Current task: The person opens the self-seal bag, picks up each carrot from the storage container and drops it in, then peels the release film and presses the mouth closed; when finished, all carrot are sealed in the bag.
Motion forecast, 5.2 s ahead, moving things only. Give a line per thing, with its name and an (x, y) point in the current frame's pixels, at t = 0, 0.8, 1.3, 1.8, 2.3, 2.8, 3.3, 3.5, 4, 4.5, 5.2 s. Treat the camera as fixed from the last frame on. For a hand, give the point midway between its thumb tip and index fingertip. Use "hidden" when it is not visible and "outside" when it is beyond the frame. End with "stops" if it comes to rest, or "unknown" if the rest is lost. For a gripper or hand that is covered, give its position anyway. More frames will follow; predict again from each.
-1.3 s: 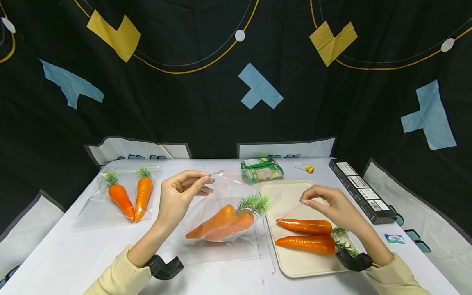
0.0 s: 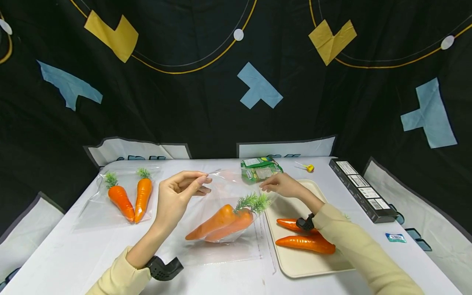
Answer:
clear bag holding two carrots: (223, 212) (223, 212) (222, 212) (222, 212) (225, 206) (230, 204) (232, 204) (232, 204) (234, 209) (235, 211) (235, 213)
left hand: (201, 178) (201, 178) (199, 178) (199, 177) (191, 176) (185, 178) (186, 184) (187, 184) (187, 188) stops
right hand: (257, 187) (256, 186) (256, 185) (266, 192) (268, 187) (270, 177) (270, 178) (271, 179) (273, 182) (274, 185) (276, 190)

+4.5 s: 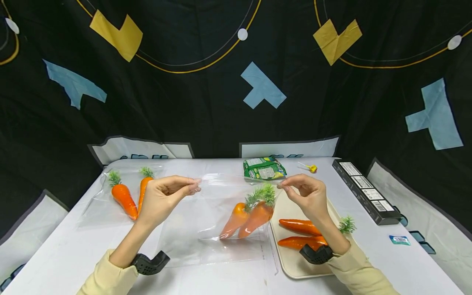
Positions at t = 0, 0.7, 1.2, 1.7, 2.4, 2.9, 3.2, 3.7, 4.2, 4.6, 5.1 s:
clear bag holding two carrots: (237, 211) (238, 213) (238, 212) (239, 212) (239, 211) (238, 209) (230, 208) (209, 193) (193, 180) (188, 180) (184, 177)
left hand: (191, 186) (190, 189) (194, 188) (192, 187) (193, 188) (192, 189) (182, 187) (159, 171) (146, 155) (145, 154) (147, 148)
right hand: (278, 185) (279, 190) (276, 186) (278, 186) (276, 188) (273, 189) (265, 184) (243, 166) (223, 151) (214, 149) (208, 143)

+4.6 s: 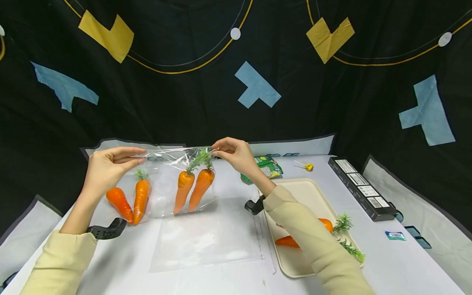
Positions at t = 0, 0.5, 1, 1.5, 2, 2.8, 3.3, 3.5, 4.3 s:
left hand: (139, 156) (141, 150) (149, 149) (153, 153) (154, 159) (166, 168) (206, 210) (217, 226) (230, 256)
right hand: (209, 150) (203, 143) (202, 147) (202, 154) (204, 162) (211, 166) (225, 180) (231, 187) (247, 202)

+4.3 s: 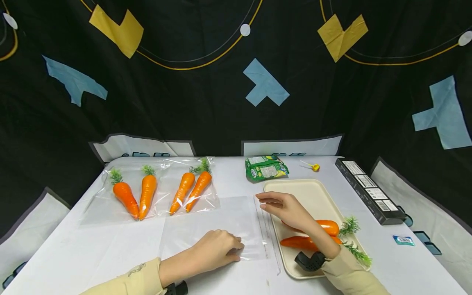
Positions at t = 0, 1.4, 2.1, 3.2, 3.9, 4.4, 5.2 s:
clear self-seal bag: (215, 227) (220, 228) (222, 235) (226, 242) (226, 243) (227, 242) (228, 238)
left hand: (234, 255) (242, 243) (246, 230) (254, 233) (251, 234) (259, 225) (252, 223)
right hand: (253, 201) (254, 209) (259, 205) (269, 211) (269, 222) stops

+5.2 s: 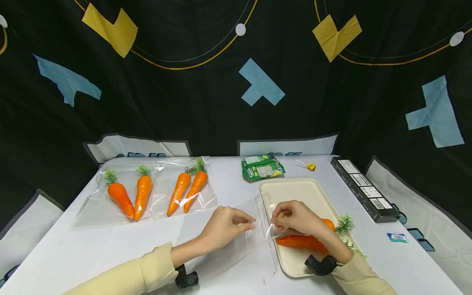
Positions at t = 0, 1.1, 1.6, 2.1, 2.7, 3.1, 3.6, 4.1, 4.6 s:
orange carrot with green top: (327, 225) (327, 225) (312, 224) (313, 212) (303, 211) (299, 222) (286, 226) (272, 222) (260, 222)
left hand: (249, 223) (243, 225) (242, 224) stops
right hand: (266, 221) (309, 218) (314, 223) (314, 213) (306, 206) (297, 216) (283, 220) (270, 217) (256, 219)

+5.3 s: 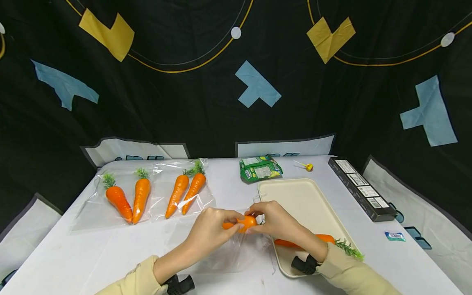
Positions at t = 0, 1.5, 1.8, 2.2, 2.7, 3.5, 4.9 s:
orange carrot with green top: (239, 224) (237, 233) stops
orange carrot with green top: (319, 240) (319, 240) (319, 240) (310, 243) (309, 242) (301, 219) (246, 226)
right hand: (240, 222) (280, 226) (297, 232) (312, 240) (313, 240) (307, 220) (252, 222)

